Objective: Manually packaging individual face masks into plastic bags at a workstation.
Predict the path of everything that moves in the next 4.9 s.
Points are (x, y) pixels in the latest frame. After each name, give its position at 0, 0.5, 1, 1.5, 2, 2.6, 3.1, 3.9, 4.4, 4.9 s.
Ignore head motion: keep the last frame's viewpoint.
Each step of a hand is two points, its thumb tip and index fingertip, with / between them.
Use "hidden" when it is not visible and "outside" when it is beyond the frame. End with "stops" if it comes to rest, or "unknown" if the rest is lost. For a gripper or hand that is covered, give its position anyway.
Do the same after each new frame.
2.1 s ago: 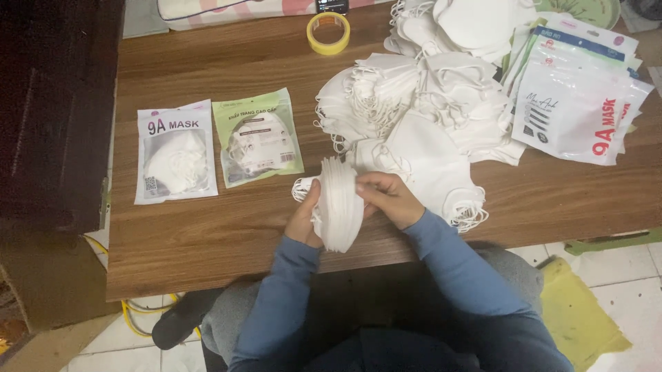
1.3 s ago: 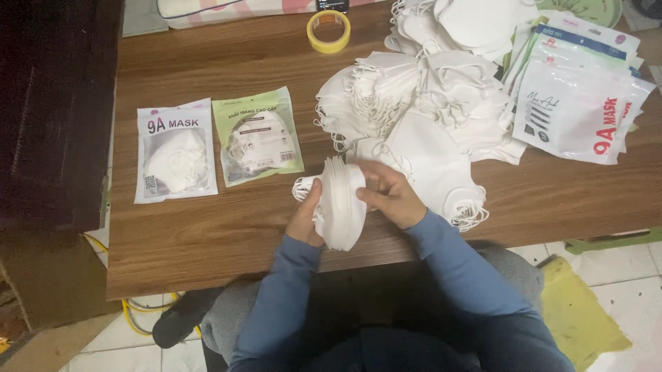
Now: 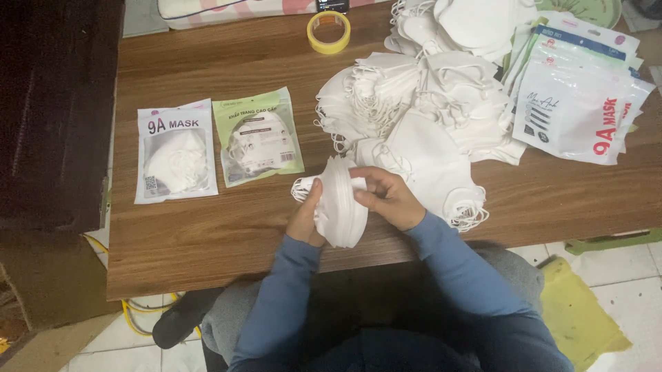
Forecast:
stack of white face masks: (339, 202) (338, 201) (339, 200) (340, 200) (341, 200) (341, 201) (341, 200) (341, 201) (338, 207) (336, 185)
left hand: (317, 176)/(335, 178) (320, 177)/(337, 178) (317, 176)/(337, 177) (319, 176)/(335, 178) (319, 179)/(331, 181) (319, 178)/(335, 181) (321, 178)/(336, 180) (321, 181)/(331, 183) (328, 185)/(321, 182) (322, 195)/(314, 173)
right hand: (357, 196)/(348, 174) (358, 193)/(350, 172) (361, 186)/(352, 170) (355, 192)/(351, 160) (357, 195)/(350, 171) (358, 189)/(348, 172) (353, 193)/(349, 161) (353, 198)/(348, 171) (361, 186)/(366, 146) (363, 182)/(363, 161)

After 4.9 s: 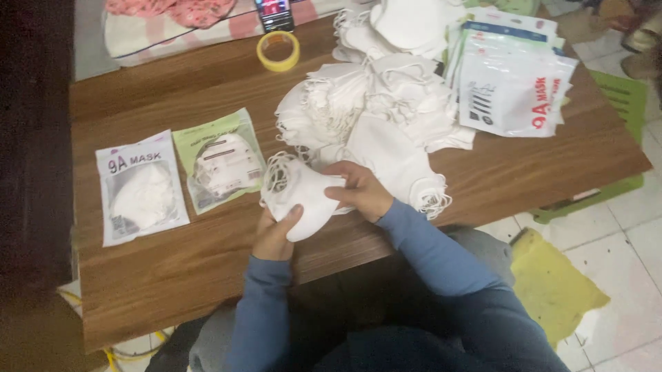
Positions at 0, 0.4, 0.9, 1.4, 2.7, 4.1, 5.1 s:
stack of white face masks: (303, 197) (252, 190) (168, 204) (143, 211) (379, 146) (317, 205) hidden
white plastic bag with red 9A MASK print: (507, 95) (507, 95) (503, 83) (296, 188) (274, 193) (269, 214) (303, 227)
left hand: (290, 209)/(282, 189) (258, 197)/(226, 181) (174, 206)/(159, 196) (148, 218)/(126, 213) (299, 209)/(267, 190) (313, 204)/(302, 190) (341, 223)/(324, 200)
right hand: (327, 191)/(325, 170) (419, 139)/(415, 117) (495, 114)/(498, 107) (287, 190)/(283, 145) (381, 143)/(380, 123) (323, 202)/(324, 190) (327, 215)/(326, 201)

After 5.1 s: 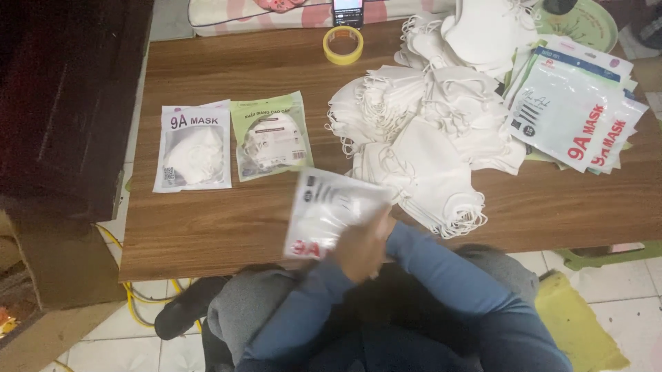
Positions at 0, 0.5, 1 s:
white plastic bag with red 9A MASK print: (337, 217) (348, 213) (351, 211)
left hand: (375, 221)/(364, 195) (401, 296)/(404, 269) (313, 210)/(269, 175)

